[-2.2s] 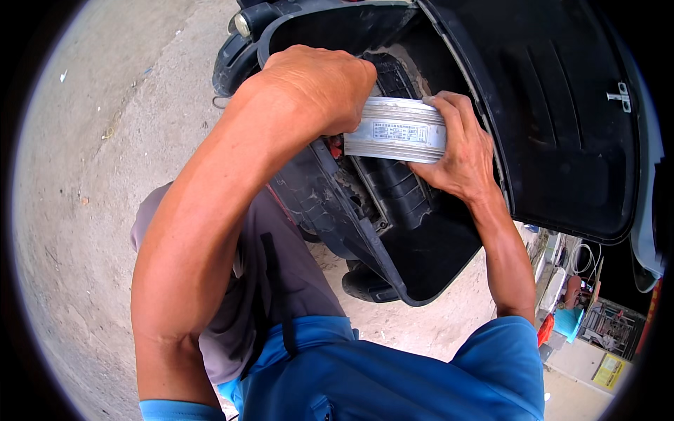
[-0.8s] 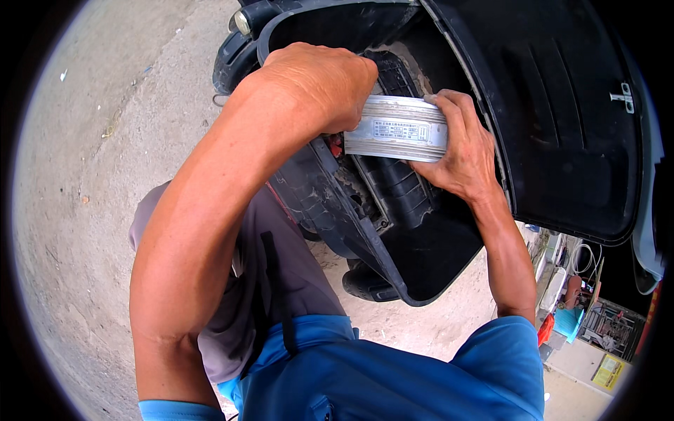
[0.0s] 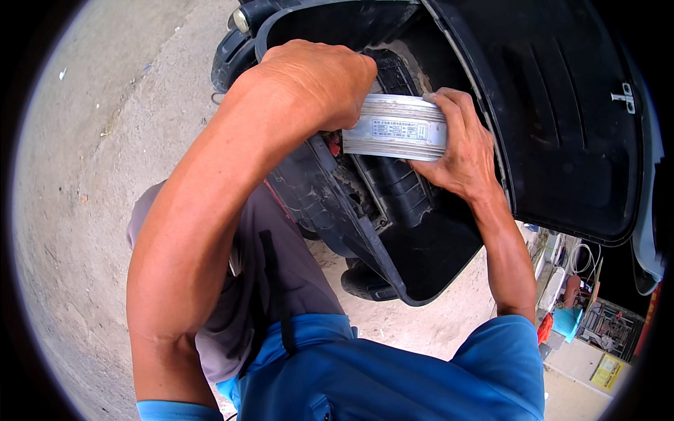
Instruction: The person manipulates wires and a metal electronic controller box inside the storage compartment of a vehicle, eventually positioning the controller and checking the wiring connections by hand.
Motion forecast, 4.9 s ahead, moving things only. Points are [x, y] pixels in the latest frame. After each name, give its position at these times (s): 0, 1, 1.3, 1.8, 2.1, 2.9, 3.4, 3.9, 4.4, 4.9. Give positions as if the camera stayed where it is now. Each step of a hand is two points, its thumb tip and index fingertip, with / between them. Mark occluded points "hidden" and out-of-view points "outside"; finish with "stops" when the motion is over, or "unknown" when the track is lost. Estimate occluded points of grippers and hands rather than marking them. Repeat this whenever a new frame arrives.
silver ribbed controller box: [395, 127] [394, 127] [399, 126] [398, 131] [399, 131] [382, 209] stops
bundle of colored wires with yellow and white connectors: [334, 143] [334, 143] [334, 143] [334, 143] [334, 143] [322, 141] [319, 147] [339, 145] [334, 144] [323, 143]
left hand: [340, 115]/[335, 90] [338, 115]/[335, 89] [340, 107]/[337, 80] [358, 58]/[350, 40] [364, 37]/[356, 27] [358, 37]/[352, 35] [361, 47]/[355, 44] [366, 45]/[355, 42] [366, 49]/[357, 45] [362, 50]/[354, 48]

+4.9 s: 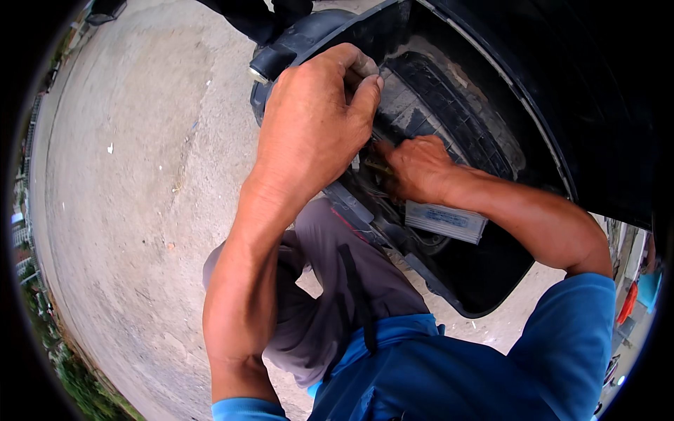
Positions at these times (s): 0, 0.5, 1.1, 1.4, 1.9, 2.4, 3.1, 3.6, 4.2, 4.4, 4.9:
bundle of colored wires with yellow and white connectors: [375, 168] [375, 172] [369, 162] [375, 162] [371, 162] [379, 162] [377, 162] [365, 144] [356, 155] [354, 154] [360, 154]
right hand: [396, 183]/[388, 156] [387, 178]/[386, 164] [380, 175]/[373, 154] [377, 175]/[374, 153] [381, 168]/[386, 159] [397, 156]/[370, 133] [385, 168]/[362, 145] [377, 184]/[341, 160] [356, 174]/[344, 155] [361, 168]/[351, 144] [372, 154]/[362, 138]

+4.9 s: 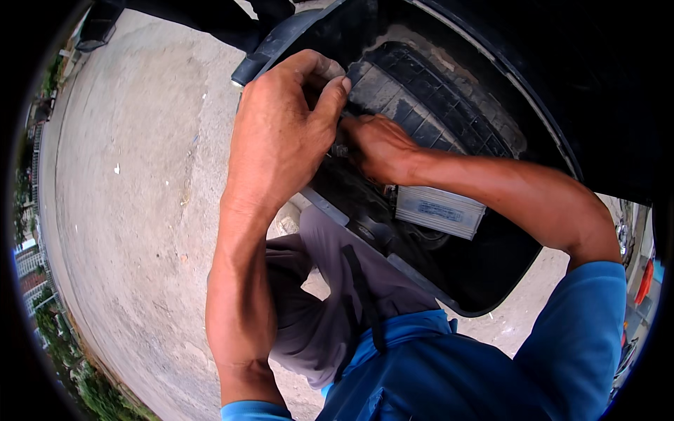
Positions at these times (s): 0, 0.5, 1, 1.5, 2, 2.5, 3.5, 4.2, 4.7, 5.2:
silver ribbed controller box: [440, 212] [440, 212] [440, 212] [440, 212] [440, 212] [440, 212] [440, 212] [440, 212] [432, 206] [427, 155]
bundle of colored wires with yellow and white connectors: [345, 154] [366, 175] [370, 163] [373, 160] [369, 169] [364, 154] [372, 158] [351, 149] [345, 147] [346, 124]
right hand: [363, 152]/[351, 136] [364, 153]/[346, 141] [376, 150]/[366, 140] [389, 145]/[389, 138] [400, 186]/[370, 143] [402, 182]/[372, 173] [410, 161]/[391, 143] [379, 167]/[364, 142] [403, 196]/[370, 157] [381, 136]/[368, 82]

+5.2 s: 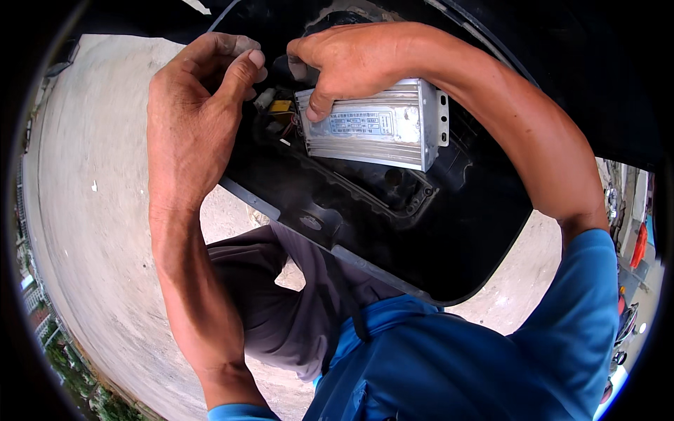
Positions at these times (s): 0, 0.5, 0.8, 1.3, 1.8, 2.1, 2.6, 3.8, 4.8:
silver ribbed controller box: [366, 124] [388, 88] [326, 35] [303, 62] [283, 66] [285, 70] [302, 74] [281, 97] [281, 106]
bundle of colored wires with yellow and white connectors: [280, 109] [280, 109] [280, 109] [280, 109] [327, 133] [330, 135] [332, 135] [327, 131] [332, 129]
left hand: [262, 51]/[257, 53] [334, 174]/[300, 39] [295, 97]/[239, 27] [219, 42]/[172, 35] [195, 40]/[181, 40] [197, 37]/[187, 40] [210, 39]/[193, 43] [218, 45]/[193, 47] [222, 46]/[196, 51]
right hand: [326, 111]/[312, 56] [286, 65]/[286, 78] [281, 36]/[267, 55] [301, 76]/[298, 76] [293, 100]/[289, 94] [294, 98]/[297, 98] [299, 102]/[303, 100] [338, 115]/[347, 120] [344, 116]/[348, 117]

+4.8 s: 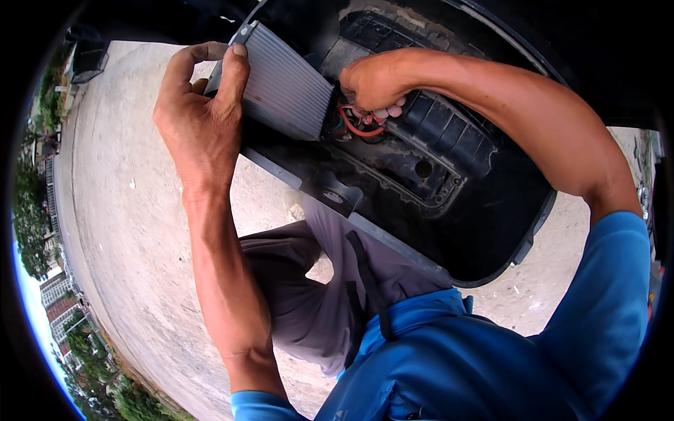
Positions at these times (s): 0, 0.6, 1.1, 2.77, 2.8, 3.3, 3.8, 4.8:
silver ribbed controller box: [282, 84] [275, 79] [277, 78] [282, 69] [281, 69] [281, 67] [271, 65] [422, 165]
bundle of colored wires with yellow and white connectors: [356, 122] [334, 121] [332, 119] [340, 125] [339, 125] [337, 124] [342, 119] [354, 134]
left hand: [243, 49]/[222, 56] [249, 42]/[222, 48] [254, 40]/[228, 43] [260, 21]/[227, 24] [260, 22]/[226, 25] [252, 21]/[226, 27] [240, 25]/[217, 32] [487, 231]/[482, 207]
right hand: [367, 110]/[372, 111] [370, 143]/[353, 132] [364, 154]/[337, 134] [365, 129]/[354, 128] [364, 130]/[352, 129] [353, 121]/[349, 124] [359, 91]/[365, 98] [362, 128]/[339, 108]

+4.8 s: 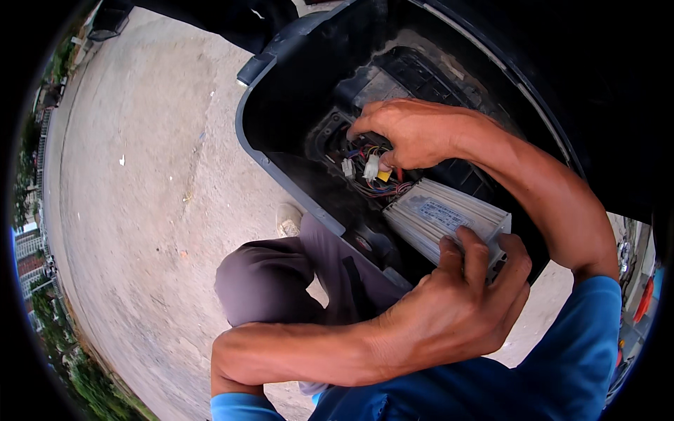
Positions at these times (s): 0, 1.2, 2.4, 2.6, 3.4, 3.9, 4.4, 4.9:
silver ribbed controller box: [447, 221] [441, 232] stops
bundle of colored wires with yellow and white connectors: [376, 171] [384, 174] [379, 175] [383, 176] [361, 167] [374, 174] [359, 176] [360, 161]
left hand: [492, 287]/[491, 267] [504, 297]/[498, 279] [494, 306]/[489, 289] [493, 305]/[489, 289] [489, 306]/[486, 289] [496, 309]/[494, 287] [494, 308]/[492, 285] [490, 304]/[489, 285]
right hand: [386, 167]/[366, 141] [414, 180]/[435, 173] [397, 181]/[414, 160] [387, 177]/[396, 154] [382, 199]/[366, 190] [391, 170]/[375, 151] [378, 196]/[365, 177] [385, 190]/[372, 181]

